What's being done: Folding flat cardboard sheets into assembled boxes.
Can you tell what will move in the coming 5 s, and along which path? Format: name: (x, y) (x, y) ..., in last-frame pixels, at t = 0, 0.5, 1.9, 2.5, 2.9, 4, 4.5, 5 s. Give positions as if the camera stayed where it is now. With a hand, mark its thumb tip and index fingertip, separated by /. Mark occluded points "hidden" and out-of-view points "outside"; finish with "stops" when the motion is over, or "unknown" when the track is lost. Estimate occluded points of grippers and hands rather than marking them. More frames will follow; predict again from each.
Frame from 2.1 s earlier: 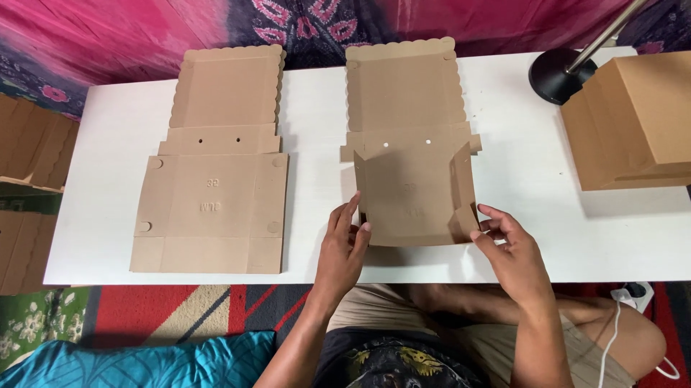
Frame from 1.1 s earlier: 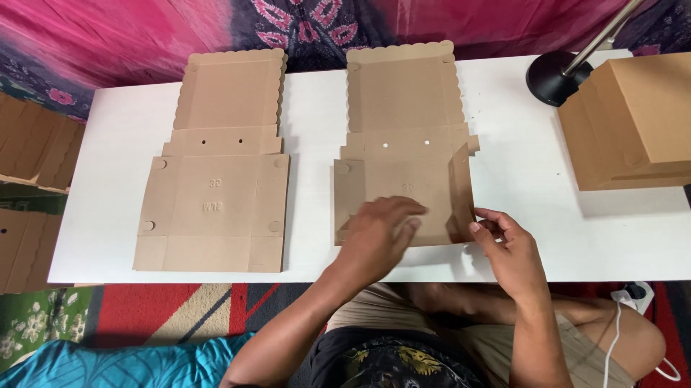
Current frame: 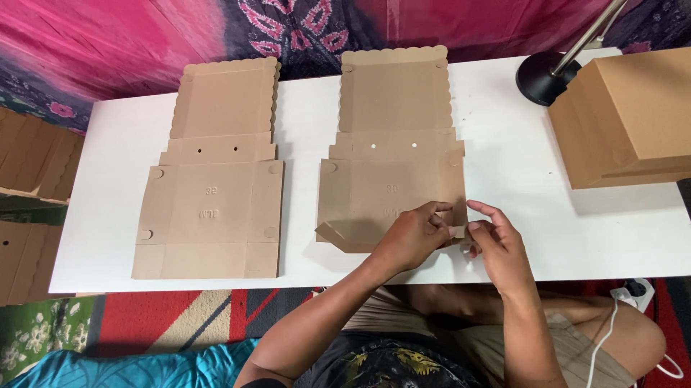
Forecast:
left hand: (448, 234)/(447, 209) (445, 234)/(449, 207) (449, 247)/(453, 232) (440, 243)/(449, 227) (441, 244)/(448, 231) (425, 231)/(435, 219) (426, 230)/(439, 218) (441, 225)/(443, 225)
right hand: (473, 227)/(467, 204) (461, 233)/(468, 208) (462, 239)/(465, 212) (461, 236)/(462, 213) (455, 234)/(459, 212) (449, 238)/(452, 214) (447, 236)/(451, 216) (453, 229)/(461, 216)

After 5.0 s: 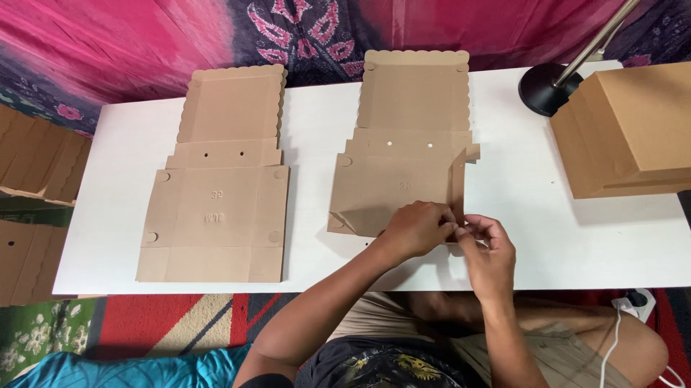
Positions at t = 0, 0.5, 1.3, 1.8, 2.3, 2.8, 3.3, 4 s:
left hand: (446, 228)/(448, 228) (338, 233)/(335, 217) (382, 235)/(374, 207) (393, 233)/(385, 207) (393, 232)/(385, 213) (388, 225)/(380, 209) (391, 228)/(381, 215) (385, 230)/(378, 216)
right hand: (458, 232)/(466, 220) (414, 234)/(414, 222) (405, 233)/(395, 212) (404, 236)/(397, 216) (403, 234)/(396, 217) (396, 232)/(391, 217) (396, 240)/(389, 219) (392, 237)/(385, 216)

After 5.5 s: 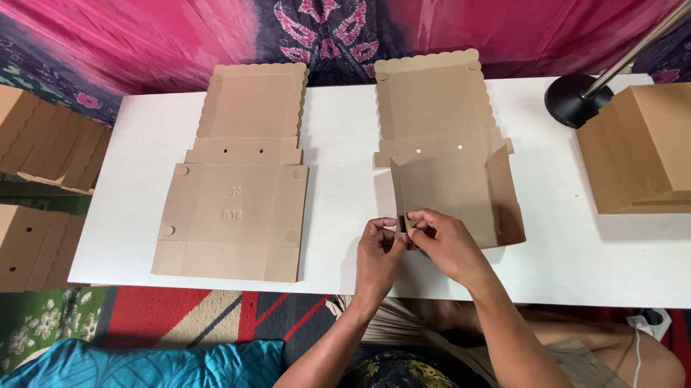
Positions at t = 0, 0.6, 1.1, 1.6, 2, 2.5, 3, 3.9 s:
left hand: (404, 239)/(396, 226) (401, 241)/(391, 225) (394, 238)/(388, 225) (394, 230)/(385, 223) (395, 243)/(388, 225) (395, 242)/(385, 223) (398, 247)/(385, 221) (391, 251)/(393, 224)
right hand: (414, 234)/(407, 220) (410, 238)/(400, 226) (411, 236)/(400, 232) (401, 249)/(396, 228) (407, 248)/(401, 232) (406, 248)/(398, 234) (406, 248)/(401, 232) (396, 245)/(396, 229)

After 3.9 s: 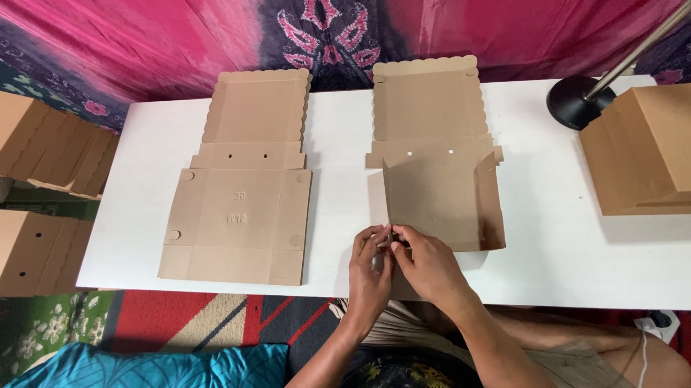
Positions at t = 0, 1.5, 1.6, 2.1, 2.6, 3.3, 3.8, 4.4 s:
brown scalloped-edge cardboard box blank: (431, 157) (424, 176) (424, 178) stops
left hand: (392, 253)/(393, 226) (380, 258)/(374, 217) (380, 260)/(373, 218) (367, 178)/(338, 170) (379, 184)/(350, 158) (377, 182)/(368, 151) (371, 163)/(381, 149) (373, 158)/(365, 154)
right hand: (396, 247)/(397, 231) (489, 261)/(489, 229) (490, 262)/(489, 230) (493, 185)/(518, 183) (459, 181)/(479, 167) (457, 185)/(466, 174) (457, 165)/(462, 176) (463, 166)/(469, 180)

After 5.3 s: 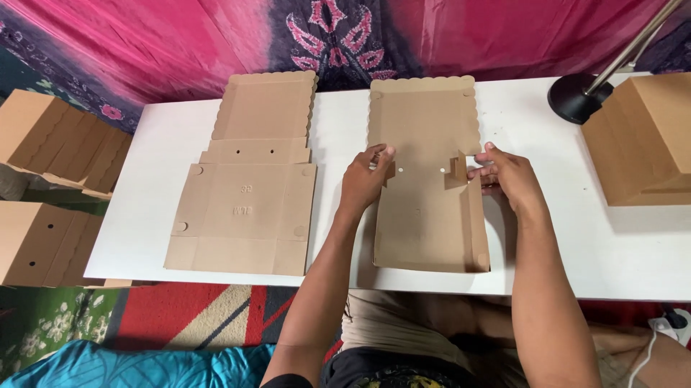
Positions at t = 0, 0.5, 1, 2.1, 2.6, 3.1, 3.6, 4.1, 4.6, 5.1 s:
left hand: (391, 150)/(384, 150) (401, 174)/(392, 155) (397, 165)/(390, 154) (379, 162)/(363, 134) (374, 171)/(372, 140) (383, 178)/(382, 159) (399, 180)/(369, 138) (414, 177)/(372, 126) (394, 171)/(365, 121) (401, 174)/(371, 123)
right hand: (489, 145)/(479, 159) (454, 172)/(469, 159) (471, 160)/(472, 152) (465, 168)/(489, 155) (474, 169)/(473, 163) (472, 182)/(485, 162) (473, 171)/(484, 156) (460, 174)/(480, 148) (484, 162)/(506, 131) (473, 157)/(519, 114)

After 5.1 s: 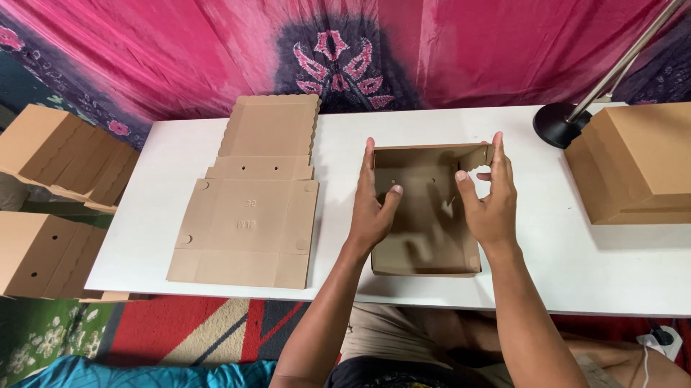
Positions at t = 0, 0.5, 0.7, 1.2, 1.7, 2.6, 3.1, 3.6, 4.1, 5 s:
left hand: (396, 188)/(369, 141) (381, 167)/(368, 132) (370, 156)/(380, 129) (371, 158)/(382, 154) (367, 142)/(373, 125) (386, 127)/(384, 119) (382, 143)/(381, 129) (373, 128)/(380, 121) (378, 130)/(384, 113) (372, 137)/(379, 114)
right hand: (461, 172)/(500, 134) (479, 163)/(495, 130) (490, 148)/(486, 130) (485, 157)/(468, 151) (494, 138)/(489, 132) (488, 137)/(482, 125) (485, 154)/(480, 128) (497, 135)/(502, 96) (493, 131)/(499, 102) (492, 133)/(488, 112)

